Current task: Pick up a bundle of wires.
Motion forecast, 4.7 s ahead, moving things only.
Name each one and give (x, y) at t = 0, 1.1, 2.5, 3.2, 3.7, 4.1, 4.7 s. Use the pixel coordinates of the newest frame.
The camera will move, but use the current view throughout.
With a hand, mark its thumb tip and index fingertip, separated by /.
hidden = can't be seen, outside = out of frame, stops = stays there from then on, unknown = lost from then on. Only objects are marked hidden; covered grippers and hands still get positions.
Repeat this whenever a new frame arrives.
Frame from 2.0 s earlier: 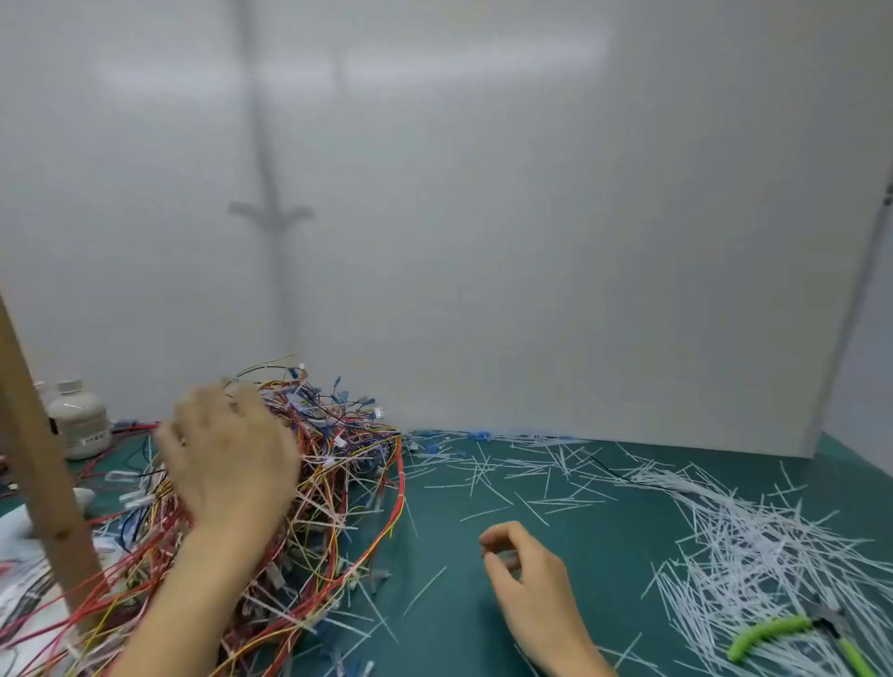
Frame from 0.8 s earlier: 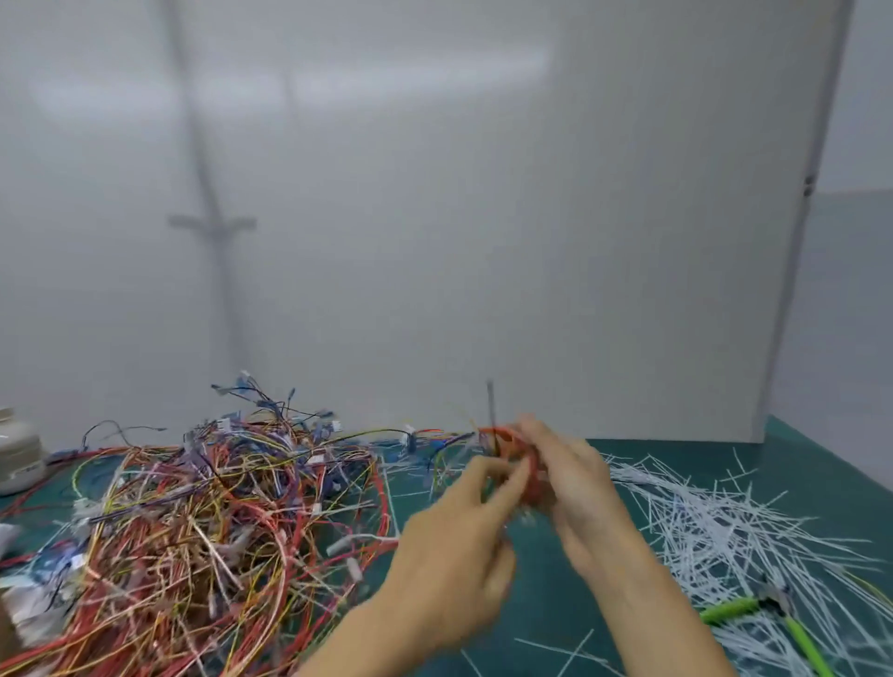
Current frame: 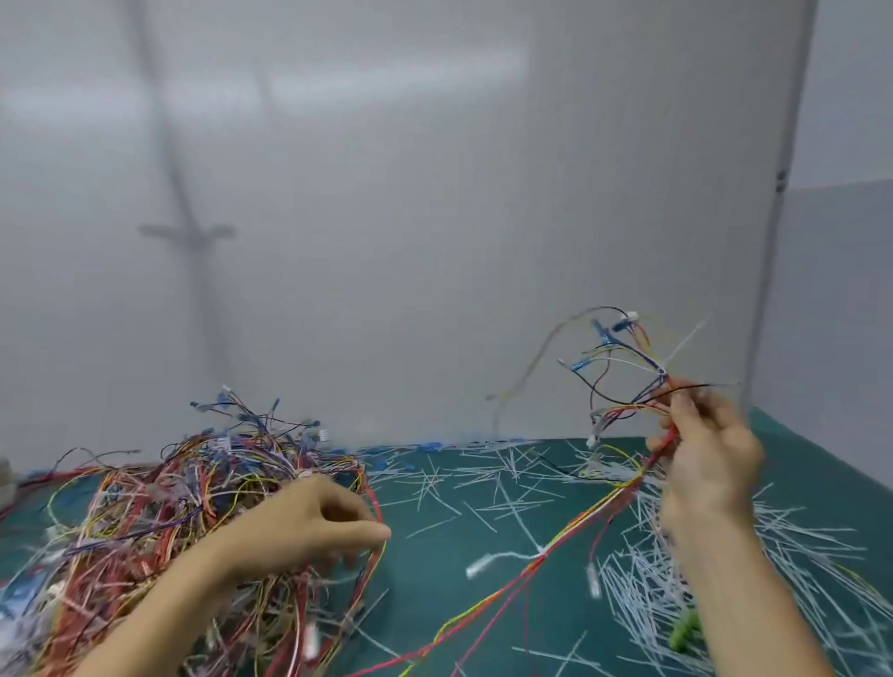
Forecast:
multicolored wire bundle: (664, 440) (554, 453) (516, 424) (533, 451) (485, 455) (481, 428) (505, 408)
left hand: (394, 532)/(372, 557) (533, 425)/(537, 427) (512, 387)/(507, 378) (540, 463)/(534, 481) (490, 425)/(489, 423) (478, 408)/(472, 379) (428, 388)/(445, 378)
right hand: (676, 391)/(679, 385) (548, 435)/(545, 421) (530, 400)/(526, 397) (531, 408)/(521, 418) (520, 406)/(551, 388) (483, 472)/(494, 456) (502, 438)/(500, 425)

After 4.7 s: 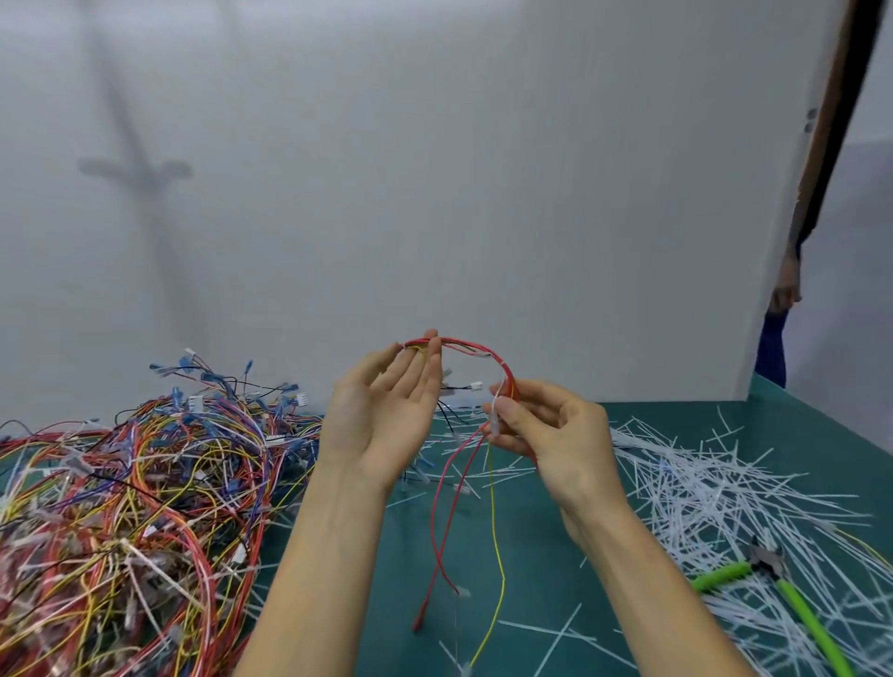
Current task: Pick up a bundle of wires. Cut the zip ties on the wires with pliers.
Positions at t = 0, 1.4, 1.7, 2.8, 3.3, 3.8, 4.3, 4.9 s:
multicolored wire bundle: (500, 368) (460, 408) (514, 426) (411, 415) (440, 412) (452, 420) (467, 432) (523, 431)
green-handled cutting pliers: (765, 576) (765, 576) (765, 576) (765, 576) (669, 585) (664, 527) (493, 327) (559, 328)
left hand: (412, 346)/(432, 335) (465, 400)/(486, 386) (503, 442)/(528, 435) (410, 336)/(418, 350) (436, 353)/(454, 358) (446, 361)/(464, 361) (495, 369)/(477, 360) (538, 348)/(560, 323)
right hand: (496, 402)/(494, 388) (532, 357)/(516, 334) (516, 379)/(524, 374) (624, 500)/(640, 509) (674, 571)/(678, 544) (614, 456)/(629, 454) (550, 372)/(529, 341) (535, 343)/(507, 339)

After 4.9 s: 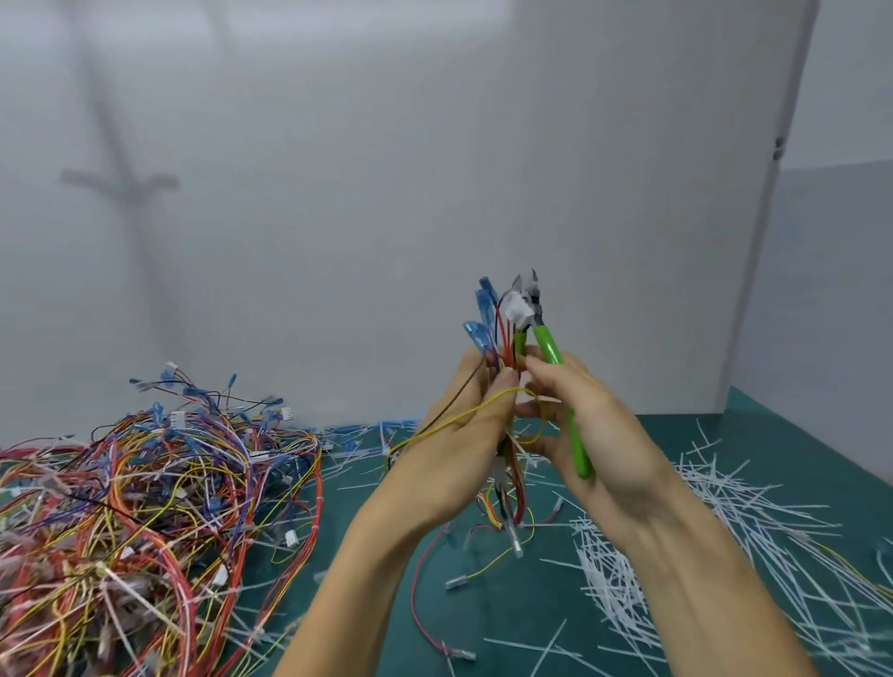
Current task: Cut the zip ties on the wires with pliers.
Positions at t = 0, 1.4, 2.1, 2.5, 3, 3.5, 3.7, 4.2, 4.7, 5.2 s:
multicolored wire bundle: (508, 447) (450, 398) (455, 391) (455, 394) (437, 407) (454, 423) (474, 416) (461, 414) (439, 428) (440, 432)
green-handled cutting pliers: (541, 349) (491, 381) (452, 381) (447, 386) (462, 374) (466, 384) (497, 371) (495, 377) (500, 388) (510, 371)
left hand: (522, 366)/(543, 341) (435, 357)/(389, 345) (442, 349)/(390, 349) (441, 351)/(391, 351) (428, 352)/(392, 359) (437, 380)/(437, 350) (439, 359)/(432, 364) (495, 419)/(484, 389) (451, 386)/(451, 390) (469, 396)/(457, 388)
right hand: (520, 360)/(492, 357) (512, 362)/(505, 420) (485, 386)/(505, 425) (484, 395)/(499, 421) (501, 369)/(490, 418) (449, 420)/(458, 420) (472, 403)/(484, 405) (480, 402)/(471, 402) (478, 405)/(484, 408) (483, 390)/(490, 390)

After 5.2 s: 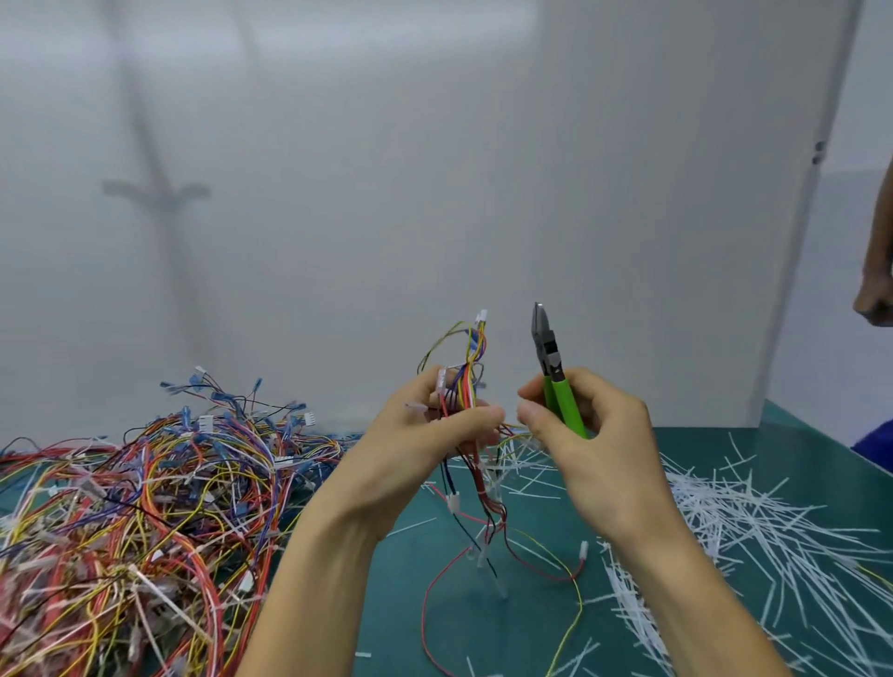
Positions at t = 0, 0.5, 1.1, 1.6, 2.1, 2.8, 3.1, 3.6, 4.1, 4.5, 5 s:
multicolored wire bundle: (470, 444) (467, 440) (436, 434) (439, 435) (442, 438) (454, 418) (452, 424) (461, 417) stops
green-handled cutting pliers: (558, 387) (566, 379) (551, 422) (534, 427) (533, 427) (548, 389) (536, 407) (522, 434) (521, 432) (517, 427) (527, 412)
left hand: (500, 408)/(487, 399) (491, 415)/(472, 394) (447, 382)/(434, 378) (459, 388)/(445, 382) (458, 396)/(449, 385) (444, 392)/(441, 357) (458, 403)/(411, 332) (452, 388)/(452, 357) (453, 377)/(443, 348) (459, 385)/(452, 355) (472, 398)/(451, 346)
right hand: (514, 401)/(522, 402) (520, 392)/(526, 395) (524, 434)/(550, 444) (506, 436)/(522, 414) (499, 436)/(528, 443) (526, 383)/(531, 434) (513, 393)/(511, 446) (492, 422)/(526, 462) (490, 419)/(522, 462) (489, 415)/(527, 462) (502, 400)/(522, 460)

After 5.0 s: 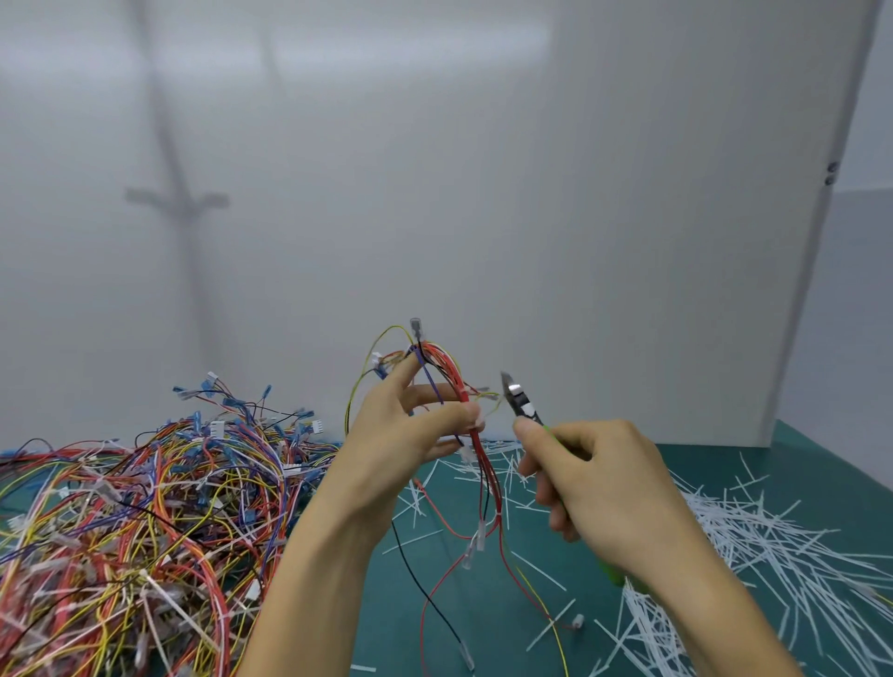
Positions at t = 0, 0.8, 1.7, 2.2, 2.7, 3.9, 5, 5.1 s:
multicolored wire bundle: (473, 433) (473, 428) (475, 434) (477, 431) (488, 429) (495, 423) (527, 444) (522, 438)
green-handled cutting pliers: (539, 427) (517, 452) (521, 452) (520, 447) (528, 442) (555, 416) (586, 396) (588, 398)
left hand: (485, 412)/(464, 359) (477, 400)/(449, 348) (478, 411)/(458, 362) (480, 412)/(449, 346) (487, 410)/(468, 361) (470, 382)/(468, 364) (548, 487)/(531, 486) (539, 474)/(529, 470)
right hand: (514, 414)/(533, 475) (493, 437)/(505, 495) (495, 441)/(532, 480) (492, 436)/(523, 481) (496, 426)/(539, 480) (502, 438)/(529, 450) (524, 412)/(539, 414) (531, 411)/(541, 412)

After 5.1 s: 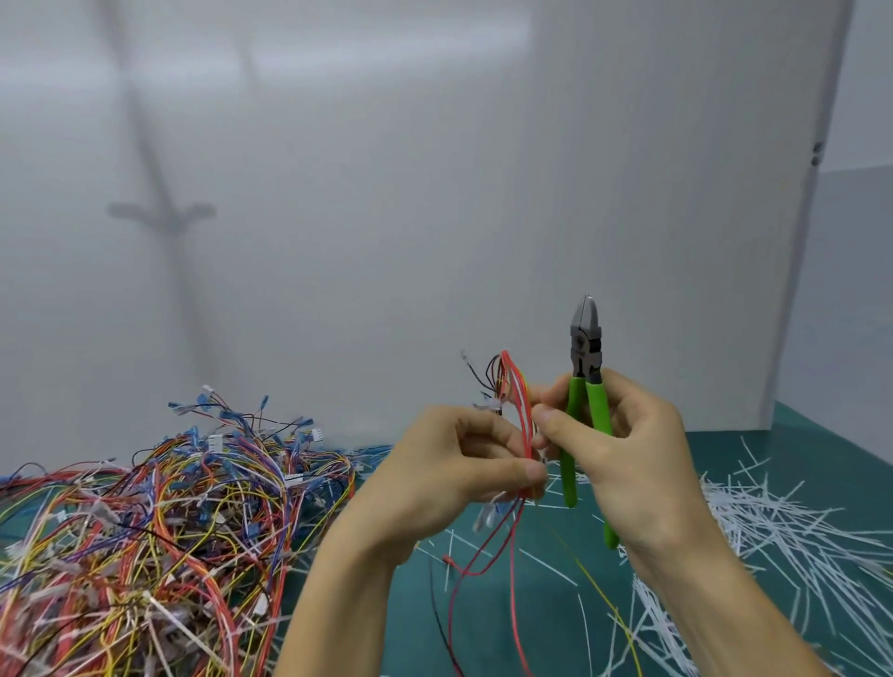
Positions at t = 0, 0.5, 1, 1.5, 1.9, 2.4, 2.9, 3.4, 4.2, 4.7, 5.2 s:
multicolored wire bundle: (525, 436) (490, 437) (492, 436) (482, 433) (480, 429) (485, 435) (472, 443) (533, 447) (521, 440) stops
green-handled cutting pliers: (589, 391) (577, 402) (555, 407) (517, 431) (514, 428) (516, 429) (545, 418) (564, 414) (575, 409) (573, 411) (572, 423)
left hand: (544, 471)/(534, 467) (497, 409)/(498, 394) (490, 400)/(487, 382) (479, 393)/(469, 373) (478, 390)/(471, 372) (488, 393)/(485, 374) (483, 421)/(484, 405) (504, 442)/(535, 448) (438, 521)/(444, 539) (492, 459)/(476, 482) (454, 445)/(458, 454)
right hand: (533, 407)/(543, 408) (524, 407)/(545, 425) (535, 388)/(534, 437) (505, 418)/(523, 484) (503, 415)/(519, 484) (501, 417)/(529, 490) (519, 403)/(542, 455) (518, 433)/(538, 429) (527, 425)/(545, 411) (529, 424)/(550, 422) (536, 429)/(556, 429)

